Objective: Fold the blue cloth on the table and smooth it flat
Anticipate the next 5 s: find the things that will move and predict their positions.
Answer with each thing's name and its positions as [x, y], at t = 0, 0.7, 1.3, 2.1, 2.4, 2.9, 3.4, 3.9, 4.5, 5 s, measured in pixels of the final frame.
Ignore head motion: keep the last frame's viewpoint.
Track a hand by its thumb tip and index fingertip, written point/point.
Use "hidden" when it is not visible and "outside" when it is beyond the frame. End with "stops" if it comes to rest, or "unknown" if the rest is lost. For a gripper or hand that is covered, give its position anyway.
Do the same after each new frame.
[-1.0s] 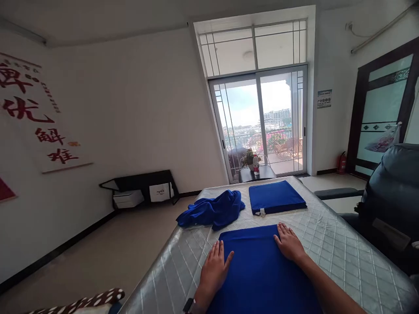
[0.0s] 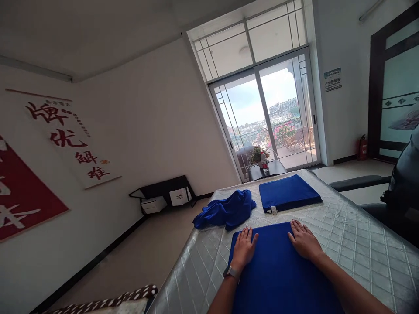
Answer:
left hand: [257, 236]/[252, 228] [244, 237]/[237, 230] [244, 238]/[237, 231] [261, 242]/[257, 233] [299, 234]/[295, 225] [288, 235]/[282, 225] [248, 241]/[241, 232] [248, 241]/[241, 232] [250, 239]/[245, 230] [299, 246]/[294, 231]
right hand: [289, 234]/[291, 222] [287, 235]/[290, 222] [287, 240]/[290, 227] [289, 234]/[290, 222] [295, 240]/[291, 226] [292, 237]/[293, 225] [290, 236]/[292, 224] [288, 239]/[291, 226] [290, 243]/[292, 230] [295, 246]/[291, 232]

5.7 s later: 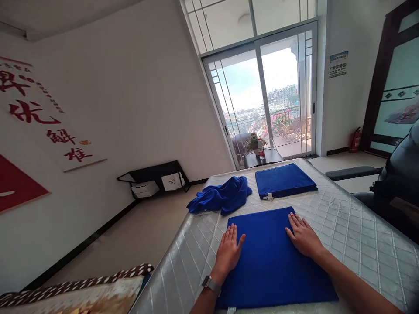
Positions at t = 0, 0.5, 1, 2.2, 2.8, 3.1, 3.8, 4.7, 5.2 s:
left hand: [244, 237]/[236, 226] [243, 237]/[234, 226] [243, 236]/[234, 226] [271, 252]/[264, 234] [240, 255]/[231, 240] [239, 256]/[230, 240] [295, 275]/[286, 246] [240, 278]/[229, 256] [240, 277]/[230, 255]
right hand: [286, 229]/[289, 216] [285, 229]/[288, 216] [290, 245]/[292, 228] [292, 244]/[293, 228] [292, 244]/[292, 229] [292, 247]/[293, 230] [298, 267]/[298, 247] [299, 267]/[299, 246] [300, 284]/[301, 260]

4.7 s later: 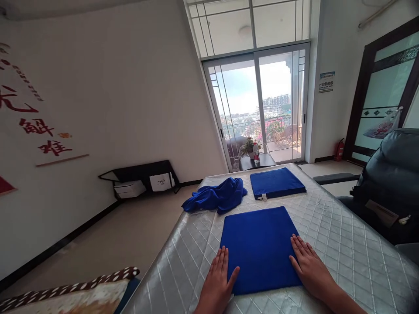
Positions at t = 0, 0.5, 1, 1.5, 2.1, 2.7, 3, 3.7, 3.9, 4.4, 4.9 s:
left hand: [238, 268]/[227, 250] [238, 267]/[228, 249] [294, 287]/[286, 254] [283, 289]/[275, 258] [230, 286]/[223, 268] [233, 288]/[224, 267] [231, 273]/[222, 256] [279, 238]/[272, 225] [258, 240]/[251, 227] [233, 240]/[225, 230] [233, 240]/[224, 230]
right hand: [290, 256]/[290, 239] [291, 271]/[291, 251] [295, 274]/[291, 255] [294, 274]/[292, 254] [294, 274]/[292, 254] [282, 237]/[281, 223] [282, 238]/[284, 225] [282, 238]/[285, 225] [282, 238]/[284, 224] [281, 239]/[284, 225] [274, 219]/[277, 210]

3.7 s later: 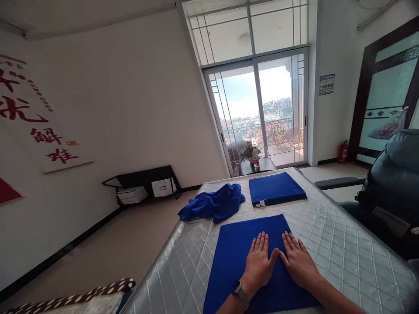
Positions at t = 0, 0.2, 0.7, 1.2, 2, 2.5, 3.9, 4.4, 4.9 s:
left hand: [274, 252]/[268, 236] [252, 254]/[245, 239] [226, 253]/[219, 242] [225, 254]/[217, 242] [229, 248]/[230, 237] [283, 223]/[283, 219] [233, 231]/[225, 224] stops
right hand: [279, 252]/[282, 237] [278, 251]/[281, 236] [277, 253]/[281, 236] [270, 231]/[274, 219] [273, 227]/[275, 216] [277, 230]/[274, 218] [272, 227]/[275, 216] [272, 228]/[275, 217] [272, 232]/[276, 221]

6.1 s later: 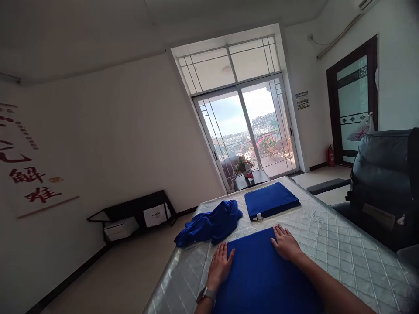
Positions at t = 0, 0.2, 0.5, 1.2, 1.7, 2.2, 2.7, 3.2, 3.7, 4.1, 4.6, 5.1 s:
left hand: [234, 253]/[228, 245] [233, 252]/[229, 245] [257, 236]/[254, 230] [281, 227]/[283, 225] [278, 236]/[279, 226] [264, 244]/[264, 232] [234, 253]/[231, 243] [234, 249]/[227, 242] [234, 250]/[227, 243] [234, 250]/[227, 242] [243, 244]/[235, 237] [278, 248]/[272, 236]
right hand: [271, 239]/[274, 228] [272, 239]/[274, 228] [273, 239]/[274, 228] [275, 243]/[272, 230] [276, 244]/[271, 229] [272, 239]/[274, 228] [272, 239]/[274, 228] [270, 240]/[273, 227] [271, 243]/[272, 231] [272, 250]/[275, 235] [273, 249]/[276, 235] [277, 251]/[275, 237]

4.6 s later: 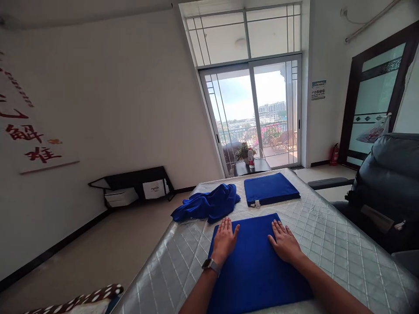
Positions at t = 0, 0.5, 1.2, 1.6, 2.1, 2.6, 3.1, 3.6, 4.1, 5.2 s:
left hand: [239, 227]/[232, 219] [274, 235]/[269, 223] [227, 241]/[218, 232] [226, 241]/[217, 232] [226, 241]/[217, 232] [232, 241]/[223, 232] [276, 227]/[274, 217] [229, 231]/[223, 224] [227, 231]/[220, 225] [259, 240]/[255, 229]

